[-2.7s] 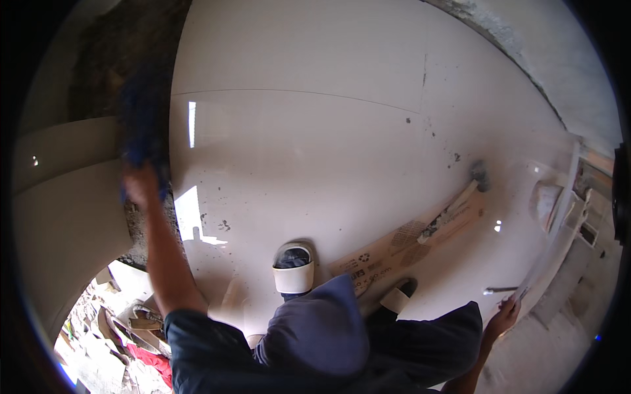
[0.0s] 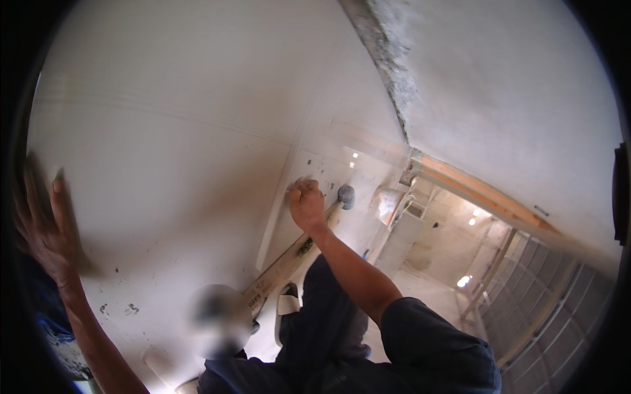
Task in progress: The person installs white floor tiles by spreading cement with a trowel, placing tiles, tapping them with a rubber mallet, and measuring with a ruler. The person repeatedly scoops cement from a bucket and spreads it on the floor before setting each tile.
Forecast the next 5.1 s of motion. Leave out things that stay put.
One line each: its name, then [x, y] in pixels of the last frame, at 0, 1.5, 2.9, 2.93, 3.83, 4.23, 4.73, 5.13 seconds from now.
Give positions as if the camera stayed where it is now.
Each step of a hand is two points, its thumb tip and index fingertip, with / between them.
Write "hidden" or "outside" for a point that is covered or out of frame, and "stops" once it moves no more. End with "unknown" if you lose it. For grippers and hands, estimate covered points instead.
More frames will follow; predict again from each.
long white straightedge strip: [281, 192] [382, 236] [381, 217] stops
rubber mallet: [333, 209] [333, 209] [329, 215] [329, 216] [353, 184] [364, 53] [355, 44] [364, 43]
left hand: [59, 191]/[31, 163] [218, 209]/[210, 172] [236, 104]/[227, 57] [254, 97]/[252, 53] [266, 48]/outside [251, 50]/outside [250, 51]/outside unknown
right hand: [294, 191]/[297, 183] [332, 251]/[335, 249] [308, 228]/[311, 231] [306, 229]/[309, 232] [316, 207]/[316, 204] [314, 86]/[313, 91] [306, 72]/[302, 83] [310, 71]/[305, 85]

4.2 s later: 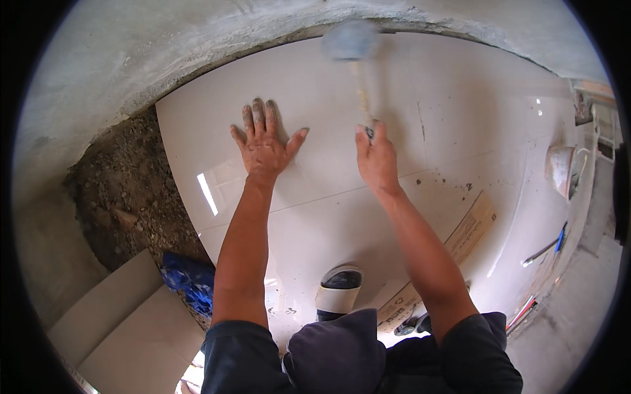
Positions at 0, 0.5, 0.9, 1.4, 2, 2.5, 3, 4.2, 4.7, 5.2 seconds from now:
rubber mallet: [359, 79] [345, 78] [347, 70] [345, 80] [300, 80] [316, 93] [315, 104] [228, 97] [221, 103] [336, 77]
right hand: [359, 131]/[369, 128] [345, 124]/[357, 128] [345, 122]/[358, 129] [346, 125]/[358, 135] [306, 135]/[321, 135] [321, 133]/[337, 138] [321, 147]/[337, 151] [242, 139]/[260, 135] [234, 136]/[257, 136] [339, 127]/[353, 137]

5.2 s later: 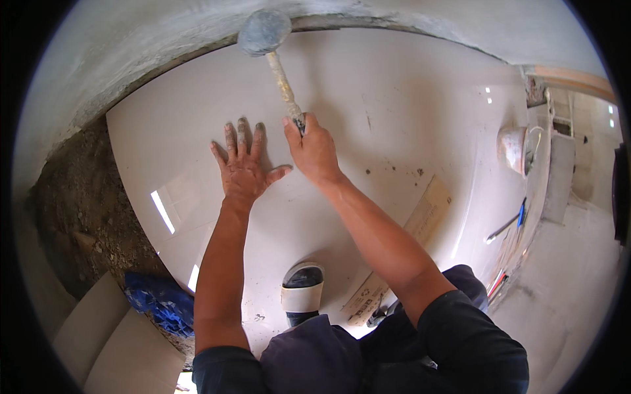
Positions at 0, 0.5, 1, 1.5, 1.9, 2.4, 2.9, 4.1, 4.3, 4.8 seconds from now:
rubber mallet: [280, 75] [308, 121] [334, 138] [330, 156] [334, 168] [316, 175] [264, 182] [355, 276] stops
left hand: [285, 170]/[253, 125] [304, 207]/[281, 170] [300, 210]/[277, 172] unknown
right hand: [284, 124]/[298, 133] [315, 168]/[326, 174] [339, 182]/[348, 190] [337, 200]/[345, 205] [339, 207]/[348, 214] [327, 212]/[336, 216] [287, 220]/[300, 216] [451, 220]/[457, 220] [460, 209]/[465, 211] [465, 211]/[462, 210]

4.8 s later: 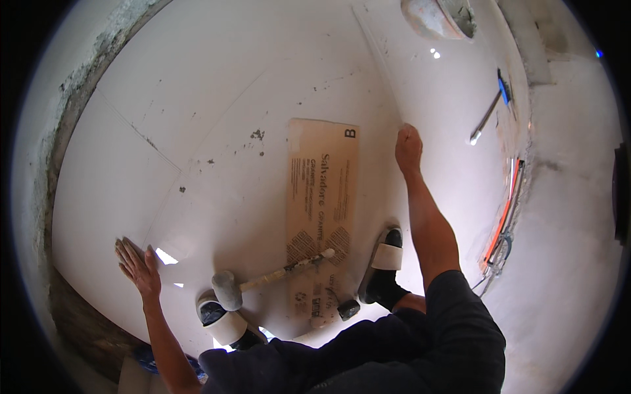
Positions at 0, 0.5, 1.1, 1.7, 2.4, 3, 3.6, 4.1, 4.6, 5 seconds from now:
long white straightedge strip: [388, 89] [235, 130] [186, 165] [186, 152] [185, 158] [187, 158] [185, 158] [242, 157] [248, 157] [219, 146]
left hand: [146, 250]/[122, 240] [235, 269]/[221, 244] [115, 300]/[103, 304] [115, 294]/[102, 298] [115, 295]/[103, 298] [114, 295]/[101, 299] [116, 291]/[104, 297] [142, 288]/[128, 294] [145, 283]/[130, 287] [143, 284]/[130, 288]
right hand: [400, 128]/[399, 127] [257, 164]/[266, 156] [191, 190]/[202, 180] [191, 177]/[219, 168] [191, 191]/[206, 182] [193, 191]/[210, 184] [186, 183]/[201, 187] [259, 183]/[246, 194] [275, 183]/[254, 200] [254, 202]/[241, 215]

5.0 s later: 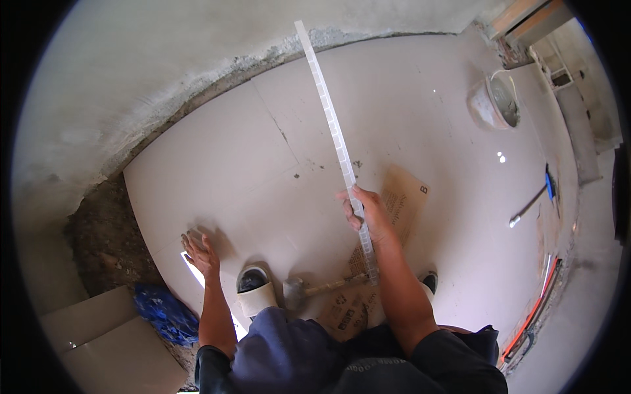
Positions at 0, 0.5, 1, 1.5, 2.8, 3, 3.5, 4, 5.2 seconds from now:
long white straightedge strip: [341, 153] [366, 146] [389, 144] [383, 143] [408, 127] [408, 129] [405, 131] [401, 127] hidden
rubber mallet: [317, 290] [317, 290] [317, 290] [317, 290] [317, 290] [317, 290] [317, 290] [317, 290] [376, 156]
left hand: [204, 236]/[187, 233] [200, 245]/[185, 242] [189, 293]/[173, 293] [210, 320]/[193, 321] [210, 329]/[195, 330] [205, 327]/[191, 327] [211, 329]/[199, 330] [204, 299]/[188, 300] [193, 248]/[177, 246]
right hand: [355, 187]/[338, 198] [374, 173]/[362, 182] [391, 158]/[393, 162] [384, 158]/[384, 161] [417, 151]/[425, 151] [415, 150]/[419, 149] [410, 151]/[417, 148] [359, 245]/[361, 228] [403, 176]/[419, 171]

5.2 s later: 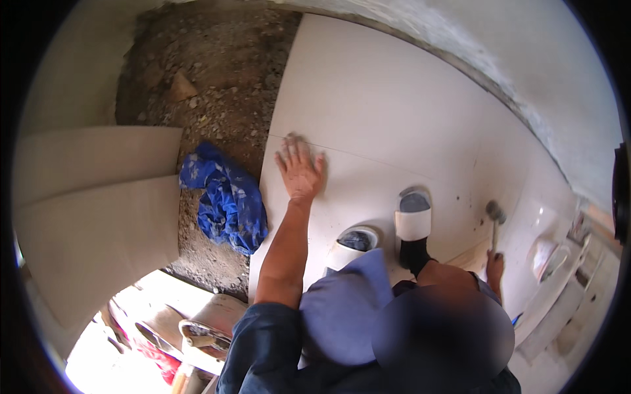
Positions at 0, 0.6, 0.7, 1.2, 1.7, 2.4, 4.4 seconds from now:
rubber mallet: [495, 230] [482, 216] stops
large white floor tile: [386, 103] [386, 103] [386, 103] [382, 104] [379, 112] [374, 111] [354, 10]
left hand: [320, 157]/[298, 138] [265, 119]/[260, 120] [273, 114]/[268, 117] [272, 105]/[260, 115] [270, 97]/[251, 118] [272, 85]/[260, 98] unknown
right hand: [489, 250]/[495, 256] [456, 248]/[461, 252] [458, 249]/[460, 254] [476, 216]/[474, 223] [468, 185]/[471, 186] [474, 166]/[473, 171] [514, 57]/[512, 66]

